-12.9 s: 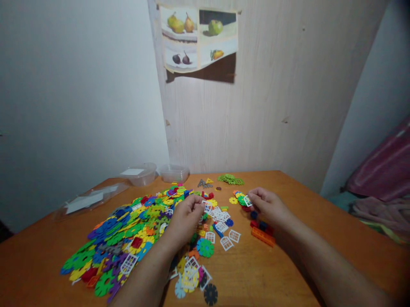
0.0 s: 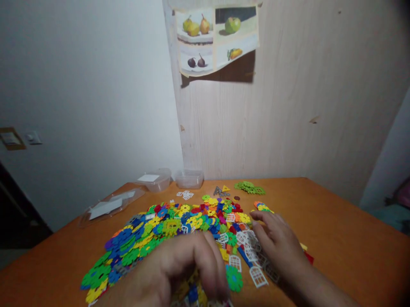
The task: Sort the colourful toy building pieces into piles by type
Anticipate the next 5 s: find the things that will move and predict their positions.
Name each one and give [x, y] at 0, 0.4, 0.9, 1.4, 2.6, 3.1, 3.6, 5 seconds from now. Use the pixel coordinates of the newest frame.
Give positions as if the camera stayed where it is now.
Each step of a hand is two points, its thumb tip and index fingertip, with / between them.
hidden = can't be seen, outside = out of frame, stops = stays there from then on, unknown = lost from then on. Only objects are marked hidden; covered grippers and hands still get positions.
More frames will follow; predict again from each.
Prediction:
white window piece: hidden [247, 237] [247, 237] [245, 235] [243, 232] [209, 204] [193, 199] [193, 199]
left hand: [197, 266]/[193, 267] [169, 200]/[161, 215] [164, 198]/[157, 214] [160, 197]/[154, 213] [159, 196]/[153, 212] [156, 196]/[152, 212] [159, 197]/[154, 213] [168, 198]/[164, 207]
right hand: [256, 225]/[250, 220] [255, 241]/[255, 239] [255, 236]/[258, 241] [248, 237]/[252, 235] [246, 235]/[253, 230] [209, 202]/[214, 204] [195, 189]/[199, 193] [250, 238]/[251, 231]

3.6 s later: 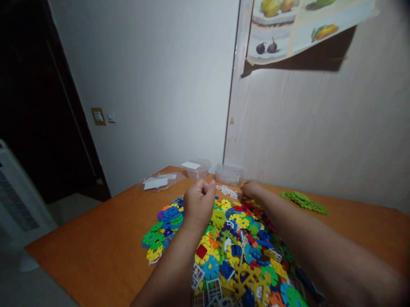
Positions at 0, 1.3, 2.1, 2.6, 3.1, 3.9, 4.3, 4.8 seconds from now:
white window piece: hidden [312, 253] [310, 253] [264, 217] [238, 197] hidden hidden hidden
left hand: [213, 183]/[206, 197] [221, 186]/[215, 194] [219, 186]/[213, 194] [217, 186]/[212, 194] [222, 189]/[216, 199] stops
right hand: [234, 185]/[237, 190] [306, 258]/[308, 250] [297, 253]/[308, 251] unknown

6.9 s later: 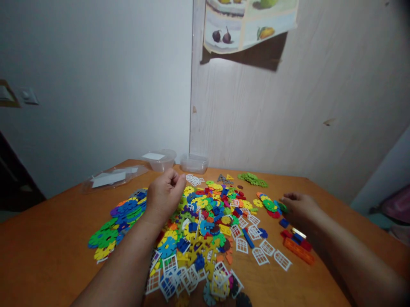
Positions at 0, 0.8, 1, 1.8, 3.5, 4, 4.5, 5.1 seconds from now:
light blue snowflake disc: [206, 228] [206, 228] [206, 228] [204, 227] [287, 209] stops
left hand: [183, 177]/[176, 187] [184, 177]/[177, 187] [184, 178]/[178, 187] [185, 178]/[178, 187] [198, 195]/[192, 199] [197, 196]/[192, 199] [200, 201]/[198, 202] [198, 201]/[198, 203]
right hand: [278, 198]/[282, 200] [226, 232]/[217, 233] [223, 222]/[217, 223] [208, 229]/[211, 227] [286, 201]/[291, 210] [257, 199]/[253, 200] [223, 205]/[221, 194] [216, 185]/[211, 182]

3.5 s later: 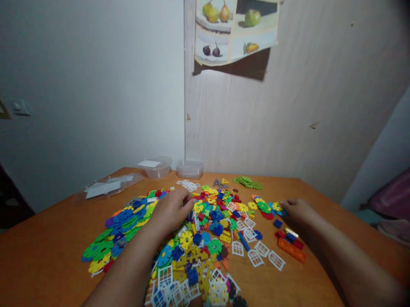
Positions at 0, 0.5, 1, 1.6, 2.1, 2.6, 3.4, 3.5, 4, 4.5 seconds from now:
yellow snowflake disc: hidden hidden hidden hidden hidden [210, 198] [261, 202] [269, 202] hidden hidden
right hand: [280, 203]/[284, 211] [252, 202]/[248, 203] [219, 210]/[217, 199] [212, 190]/[207, 188] [208, 199]/[201, 197] [212, 198]/[206, 197] unknown

